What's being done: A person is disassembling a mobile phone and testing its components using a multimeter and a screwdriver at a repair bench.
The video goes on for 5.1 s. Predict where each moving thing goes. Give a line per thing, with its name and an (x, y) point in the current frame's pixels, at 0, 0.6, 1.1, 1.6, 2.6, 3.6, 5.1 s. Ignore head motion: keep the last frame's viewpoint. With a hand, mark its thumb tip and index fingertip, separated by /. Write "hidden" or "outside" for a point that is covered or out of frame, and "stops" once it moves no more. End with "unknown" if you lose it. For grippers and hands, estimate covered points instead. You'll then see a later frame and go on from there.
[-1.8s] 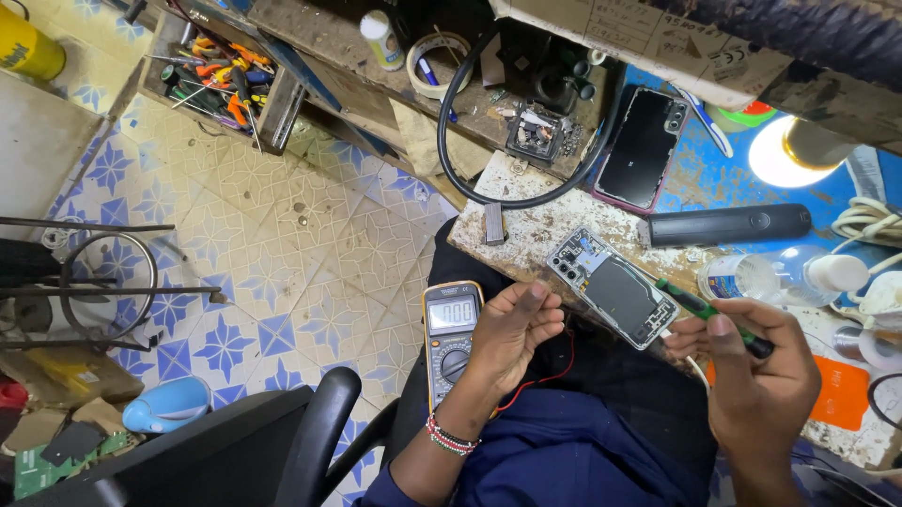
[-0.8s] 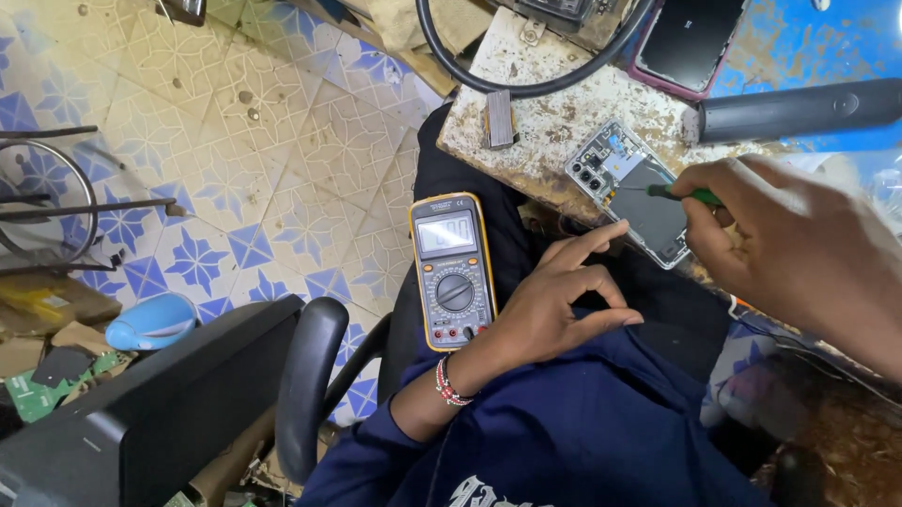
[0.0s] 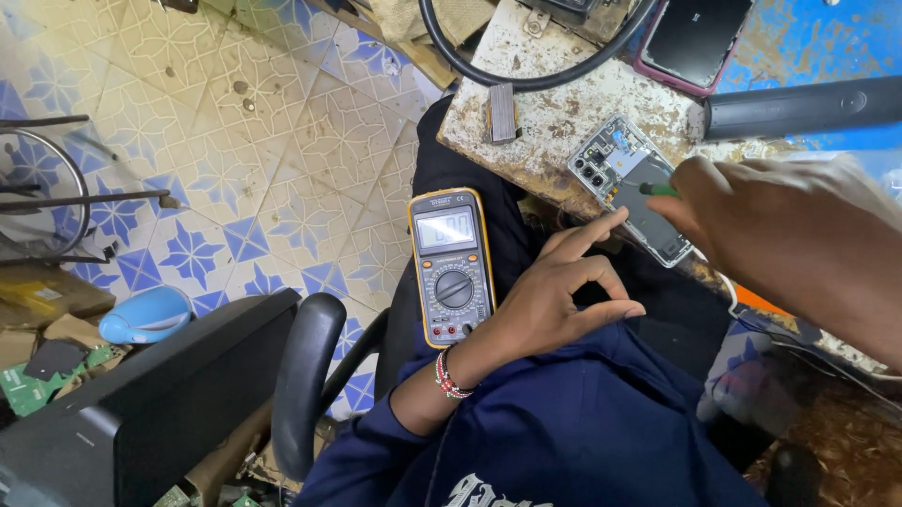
green and black screwdriver: (665, 190) (668, 182) (661, 182) (666, 181) (658, 287) (656, 285) (662, 198)
left hand: (634, 310)/(618, 304) (636, 311)/(618, 303) (635, 308)/(612, 302) (639, 304)/(617, 297) (559, 221)/(584, 219) (564, 225)/(588, 217) (629, 314)/(660, 284)
right hand: (668, 226)/(716, 217) (673, 204)/(734, 187) (671, 210)/(693, 157) (680, 217)/(670, 173) (662, 297)/(674, 288) (659, 294)/(672, 283) (660, 223)/(665, 195)

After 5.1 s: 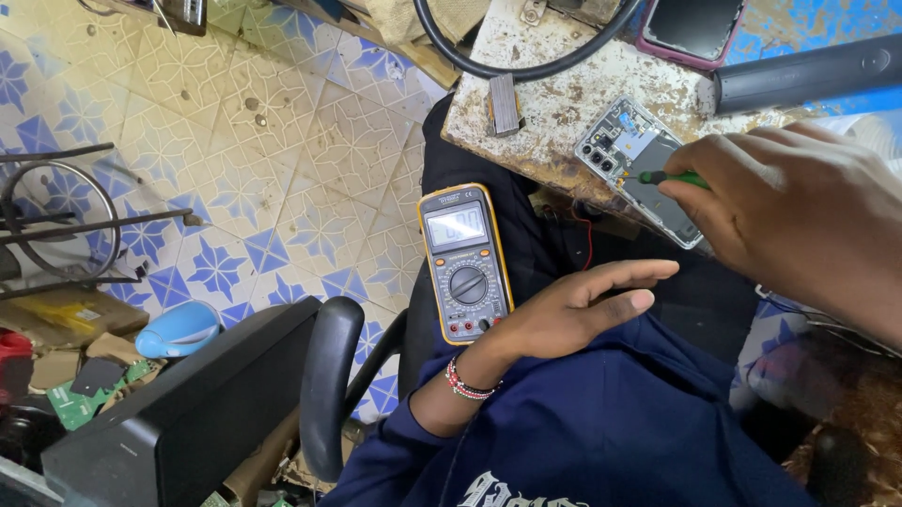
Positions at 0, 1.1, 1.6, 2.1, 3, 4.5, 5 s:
green and black screwdriver: (674, 177) (668, 177) (648, 176) (656, 175) (646, 179) (748, 56) (746, 49)
left hand: (647, 298)/(677, 265) (643, 296)/(672, 266) (651, 298)/(663, 231) (664, 300)/(678, 233) (663, 303)/(678, 233) (668, 293)/(678, 224) (658, 270)/(676, 245)
right hand: (674, 202)/(678, 173) (670, 206)/(668, 169) (649, 203)/(673, 166) (675, 201)/(651, 174) (670, 209)/(666, 190) (757, 77)/(752, 57) (754, 69)/(751, 43)

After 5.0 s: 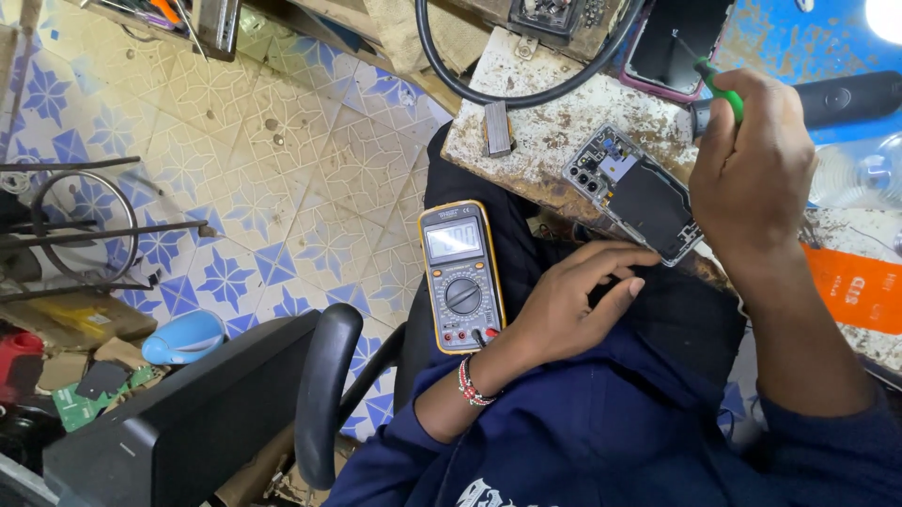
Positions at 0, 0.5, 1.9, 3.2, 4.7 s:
green and black screwdriver: (717, 86) (727, 102) (687, 229) (709, 151) (683, 145)
left hand: (638, 282)/(656, 260) (631, 228)/(651, 209) (591, 202)/(613, 183) (628, 310)/(640, 298) (635, 310)/(646, 303)
right hand: (724, 103)/(722, 81) (741, 107)/(745, 97) (732, 237)/(714, 227) (710, 169)/(707, 139) (688, 140)/(730, 118)

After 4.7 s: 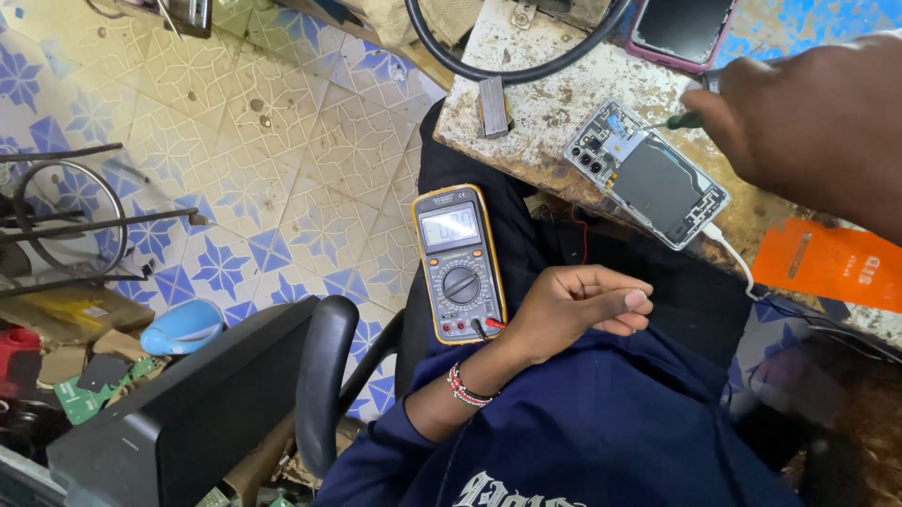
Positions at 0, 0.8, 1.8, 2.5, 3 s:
green and black screwdriver: (692, 120) (675, 124) (694, 116) (726, 259) (724, 283)
left hand: (638, 299)/(650, 290) (637, 298)/(648, 290) (635, 298)/(645, 289) (587, 257)/(599, 240) (592, 264)/(598, 245)
right hand: (697, 113)/(744, 88) (683, 109)/(746, 105) (673, 132)/(703, 112) (738, 265)/(757, 240) (735, 290)/(753, 268)

